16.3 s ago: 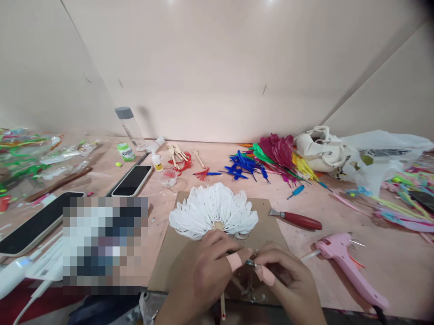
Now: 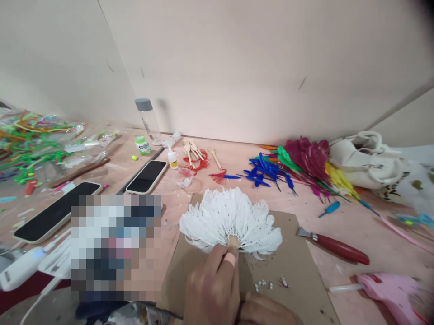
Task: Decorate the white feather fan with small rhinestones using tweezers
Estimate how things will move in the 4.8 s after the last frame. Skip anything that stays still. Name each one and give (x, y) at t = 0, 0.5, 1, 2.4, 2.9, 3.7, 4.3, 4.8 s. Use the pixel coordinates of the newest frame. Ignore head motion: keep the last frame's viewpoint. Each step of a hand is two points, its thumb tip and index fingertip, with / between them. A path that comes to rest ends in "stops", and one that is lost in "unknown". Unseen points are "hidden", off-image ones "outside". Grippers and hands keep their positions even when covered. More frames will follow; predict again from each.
small metal tweezers with teal grip: hidden hidden (240, 287) (268, 296) (268, 287) (266, 302) (263, 299) (262, 298)
left hand: (231, 257)/(237, 264) (232, 267)/(240, 267) (241, 280)/(248, 284) (272, 289)/(270, 307) (267, 280)/(267, 301) (274, 296)/(278, 319) (271, 293)/(263, 318) (273, 295)/(263, 316)

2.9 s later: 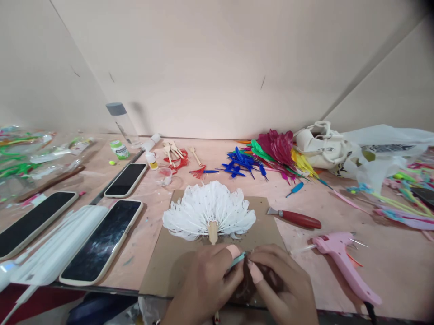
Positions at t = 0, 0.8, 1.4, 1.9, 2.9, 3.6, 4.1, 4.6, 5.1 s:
small metal tweezers with teal grip: (237, 260) (234, 272) (233, 271) (232, 270) (236, 268) (236, 275) (230, 270) (231, 272) (234, 274)
small silver rhinestone: hidden (250, 265) (248, 263) (248, 262) (248, 264) (248, 271) (243, 259) (244, 265) (246, 271)
left hand: (236, 254)/(236, 271) (241, 266)/(244, 283) (239, 264)/(233, 286) (241, 265)/(232, 284) (237, 261)/(232, 281) (241, 268)/(241, 286) (233, 266)/(237, 279) (241, 269)/(241, 283) (241, 271)/(232, 291)
right hand: (254, 263)/(250, 266) (258, 268)/(251, 267) (256, 269)/(250, 271) (256, 268)/(250, 269) (255, 269)/(250, 268) (253, 270)/(252, 278) (265, 273)/(255, 277) (254, 273)/(248, 268) (252, 279)/(247, 279)

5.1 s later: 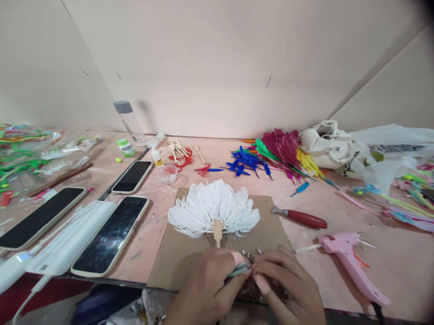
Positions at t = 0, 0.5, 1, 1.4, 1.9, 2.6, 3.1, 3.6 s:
small metal tweezers with teal grip: (239, 269) (246, 262) (257, 264) (260, 266) (259, 269) (244, 257) (228, 246) (228, 246)
small silver rhinestone: (252, 266) (267, 269) (265, 268) (263, 269) (262, 270) (248, 256) (232, 244) (232, 243)
left hand: (246, 266)/(238, 285) (246, 268)/(258, 262) (250, 262)/(260, 260) (254, 263)/(268, 258) (254, 263)/(271, 258) (239, 255)/(251, 255) (231, 247)/(239, 249) (229, 246)/(238, 251)
right hand: (259, 274)/(253, 274) (270, 268)/(268, 276) (270, 268)/(265, 275) (266, 268)/(262, 276) (265, 269)/(262, 278) (290, 271)/(285, 281) (395, 311)/(360, 290) outside/(311, 280)

